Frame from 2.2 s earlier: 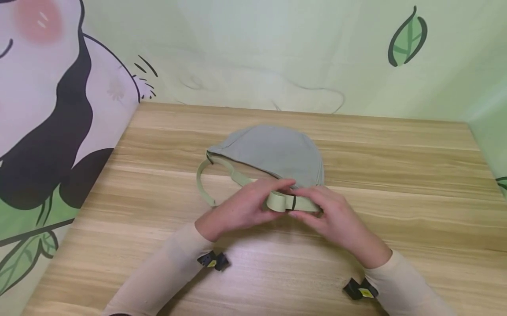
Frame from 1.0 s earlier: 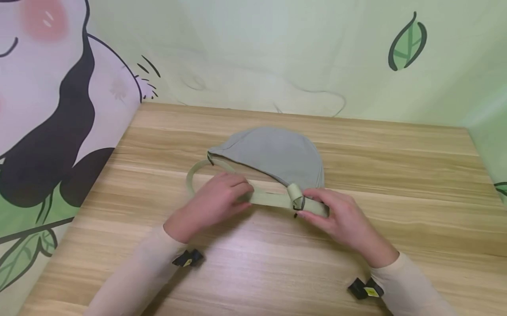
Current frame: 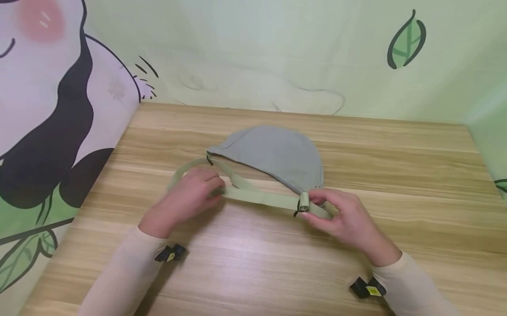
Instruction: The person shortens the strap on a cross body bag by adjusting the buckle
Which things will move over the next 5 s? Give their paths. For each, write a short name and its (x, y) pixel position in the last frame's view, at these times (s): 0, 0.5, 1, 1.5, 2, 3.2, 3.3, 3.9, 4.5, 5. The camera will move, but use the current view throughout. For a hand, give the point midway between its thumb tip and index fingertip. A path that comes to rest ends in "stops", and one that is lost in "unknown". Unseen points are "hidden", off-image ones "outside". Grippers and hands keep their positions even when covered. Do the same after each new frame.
left hand: (222, 190) (211, 188) (211, 187) (268, 207) (278, 209) (281, 211) (279, 210) (279, 209) (283, 202) (276, 207)
right hand: (297, 205) (300, 204) (297, 204) (283, 207) (284, 208) (290, 208) (291, 206) (294, 209) (284, 207) (285, 207)

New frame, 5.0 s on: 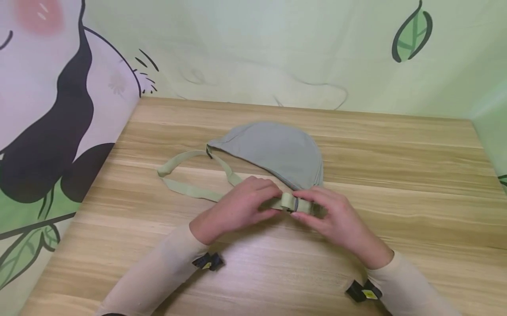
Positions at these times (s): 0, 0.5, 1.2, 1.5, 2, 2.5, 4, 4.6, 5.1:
grey-green crossbody bag with strap: (272, 154) (272, 154) (271, 154) (271, 154) (271, 154) (272, 154) (286, 158) stops
left hand: (277, 203) (275, 200) (262, 198) (256, 195) (264, 197) (280, 198) (247, 181) (235, 179) (230, 179)
right hand: (287, 203) (287, 202) (293, 205) (294, 204) (297, 204) (297, 202) (356, 186) (361, 186) (360, 187)

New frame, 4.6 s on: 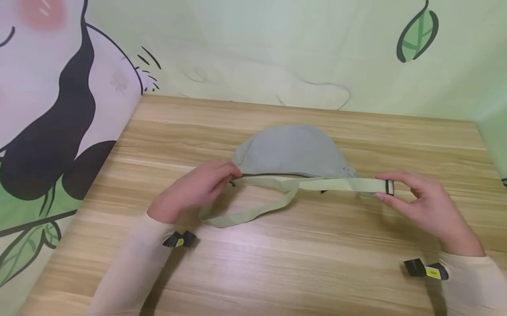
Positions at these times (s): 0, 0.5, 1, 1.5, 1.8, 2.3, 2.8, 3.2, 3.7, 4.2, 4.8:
left hand: (237, 179) (232, 178) (234, 180) (239, 179) (230, 180) (231, 186) (225, 184) (223, 177) (219, 173) stops
right hand: (364, 187) (363, 187) (363, 188) (366, 186) (386, 183) (404, 180) (406, 179) (408, 179) (412, 181) (407, 182) (402, 186)

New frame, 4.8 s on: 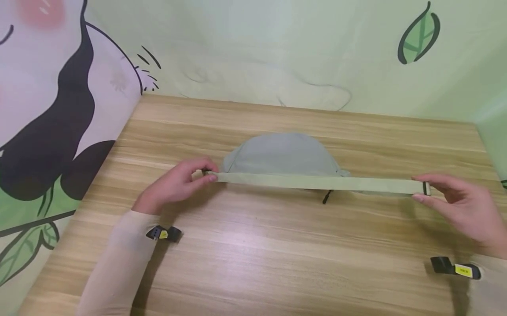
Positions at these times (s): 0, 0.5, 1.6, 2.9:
grey-green crossbody bag with strap: (282, 162) (281, 162) (271, 160) hidden
right hand: (403, 188) (401, 190) (360, 225) unknown

